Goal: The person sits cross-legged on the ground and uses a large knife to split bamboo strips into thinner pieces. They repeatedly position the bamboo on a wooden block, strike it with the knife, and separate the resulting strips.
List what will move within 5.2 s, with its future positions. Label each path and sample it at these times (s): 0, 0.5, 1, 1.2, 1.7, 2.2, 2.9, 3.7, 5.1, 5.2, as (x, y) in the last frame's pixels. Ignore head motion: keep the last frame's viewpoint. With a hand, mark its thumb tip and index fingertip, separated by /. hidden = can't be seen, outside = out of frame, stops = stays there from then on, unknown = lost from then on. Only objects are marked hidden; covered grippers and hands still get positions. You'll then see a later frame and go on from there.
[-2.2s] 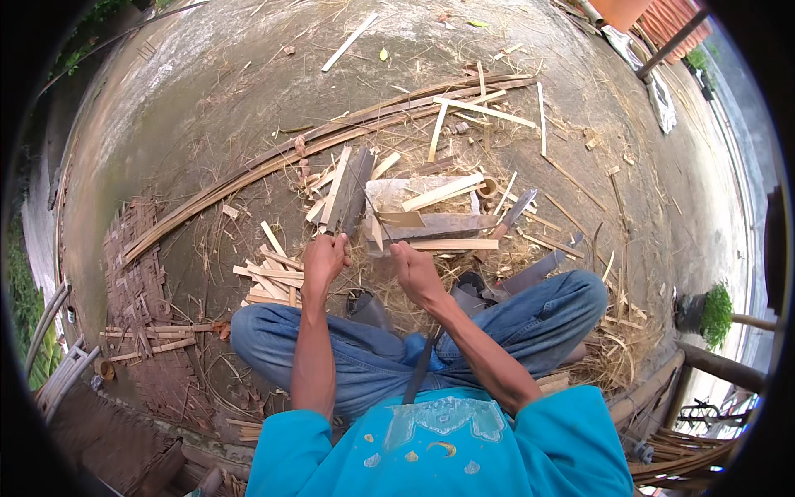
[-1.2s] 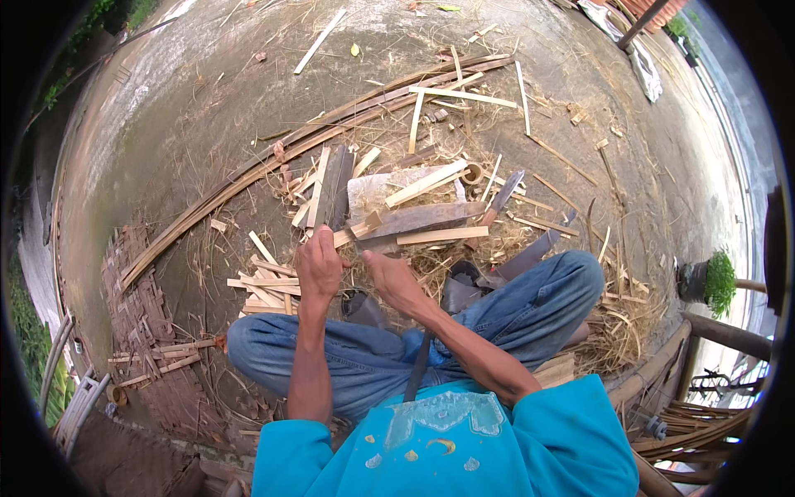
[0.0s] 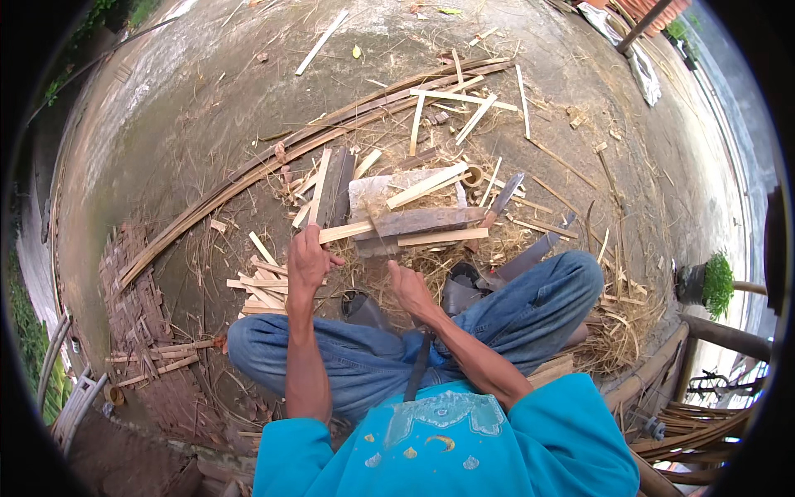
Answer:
large knife: (384, 241) (388, 244) (376, 236) (411, 232) (503, 236) (481, 214) (500, 218) (390, 224) stops
pale bamboo strip: (344, 231) (345, 231) (364, 264) (419, 229) (506, 233) (496, 207) (482, 188) stops
tan bamboo strip: (442, 236) (442, 236) (442, 236) (442, 236) (442, 236) (428, 251) (359, 214) (382, 218) (386, 224) (386, 223)
left hand: (316, 226)/(323, 244) (315, 223)/(324, 243) (334, 236)/(340, 260) (346, 223)/(356, 250) (379, 253)/(374, 256) (420, 263)/(417, 251) (371, 219)/(368, 207) (390, 231)/(379, 203) (392, 232)/(386, 205) (392, 233)/(386, 206)
right hand: (389, 261)/(394, 281) (397, 265)/(402, 286) (391, 270)/(404, 258) (419, 263)/(429, 257) (482, 228)/(486, 236) (453, 234)/(460, 236) (488, 219)/(482, 227) (404, 241)/(391, 268) (401, 242)/(388, 263) (399, 244)/(385, 256)

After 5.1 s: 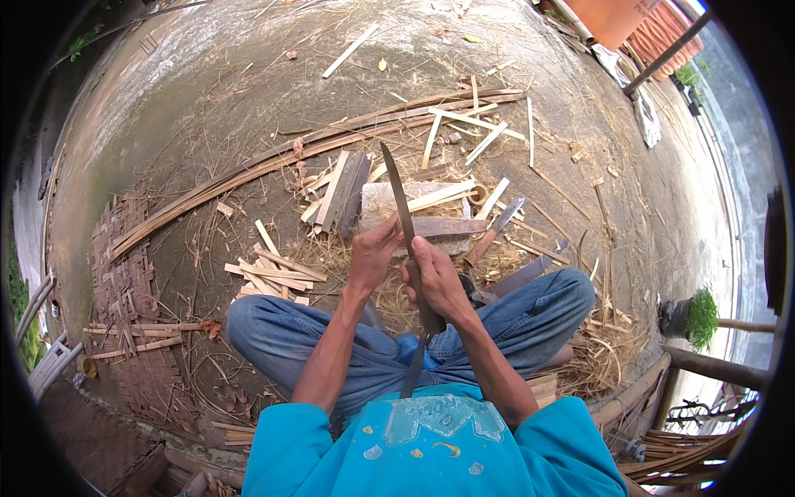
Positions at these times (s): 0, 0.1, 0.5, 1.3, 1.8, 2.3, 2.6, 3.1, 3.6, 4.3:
large knife: (405, 224) (404, 223) (404, 217) (402, 213) (404, 213) (410, 221) (403, 220) (394, 220) (407, 223) (386, 219)
left hand: (403, 234)/(401, 208) (403, 234)/(401, 208) (404, 234)/(400, 209) (403, 232)/(401, 208) (406, 229)/(401, 203) (460, 118)/(467, 75) (465, 145)/(473, 110) (458, 146)/(465, 110) (464, 158)/(468, 120) (384, 208)/(379, 227)
right hand: (417, 239)/(400, 259) (415, 241)/(397, 252) (413, 242)/(404, 220) (416, 238)/(408, 218) (417, 237)/(405, 222) (415, 239)/(405, 222) (411, 237)/(403, 221) (402, 241)/(396, 220) (415, 242)/(407, 224) (401, 238)/(400, 260)

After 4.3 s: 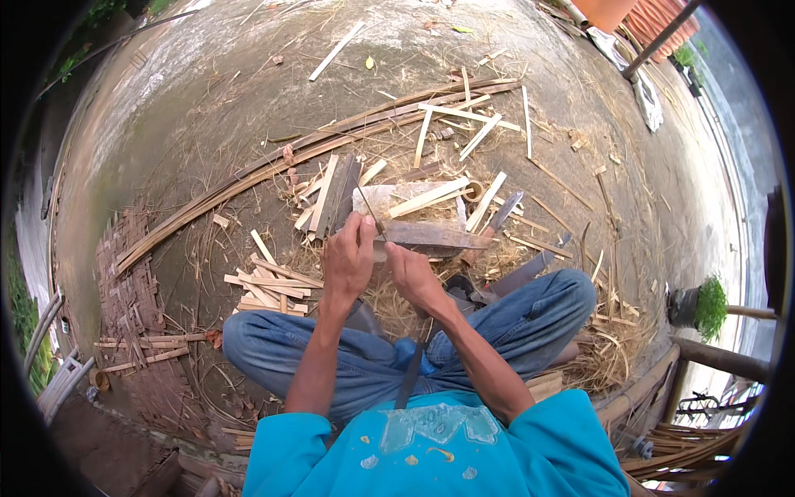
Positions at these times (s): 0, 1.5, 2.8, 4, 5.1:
large knife: (376, 224) (360, 251) (397, 239) (414, 234) (462, 196)
tan bamboo strip: (376, 230) (362, 229) (355, 221) (381, 215) (374, 232)
left hand: (369, 215)/(367, 233) (329, 229)/(326, 225) (334, 218)/(336, 222) (371, 239)/(375, 234) (358, 257)/(354, 249)
right hand: (392, 242)/(393, 264) (382, 272)/(387, 290) (407, 263)/(409, 287) (389, 259)/(397, 269) (463, 217)/(468, 237)

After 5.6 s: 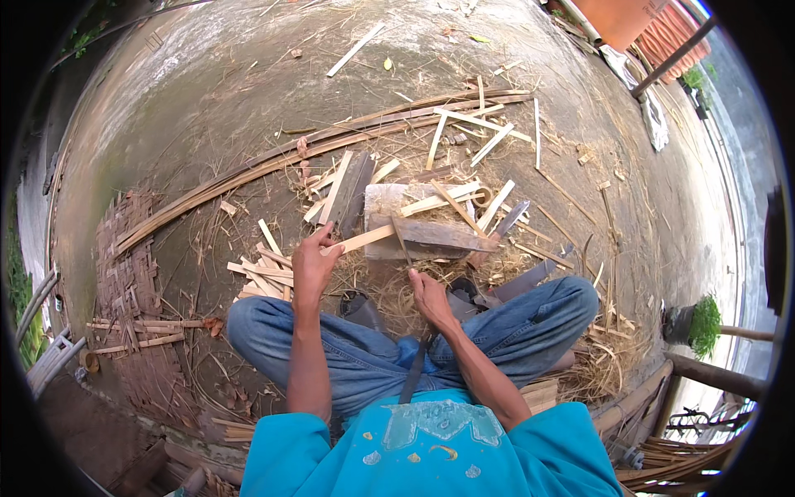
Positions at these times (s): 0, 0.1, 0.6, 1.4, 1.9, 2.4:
large knife: (404, 246) (404, 248) (393, 253) (390, 261) (409, 255) (417, 235)
tan bamboo strip: (359, 241) (356, 232) (367, 226) stops
left hand: (343, 247)/(331, 223) (335, 233)/(326, 216) (351, 226)/(345, 215) (364, 225)/(361, 217) (331, 213)/(340, 210) (374, 233)/(378, 228)
right hand: (413, 272)/(415, 288) (411, 271)/(411, 288) (401, 271)/(398, 291) (402, 282)/(398, 300) (415, 275)/(412, 295) (397, 267)/(404, 274)

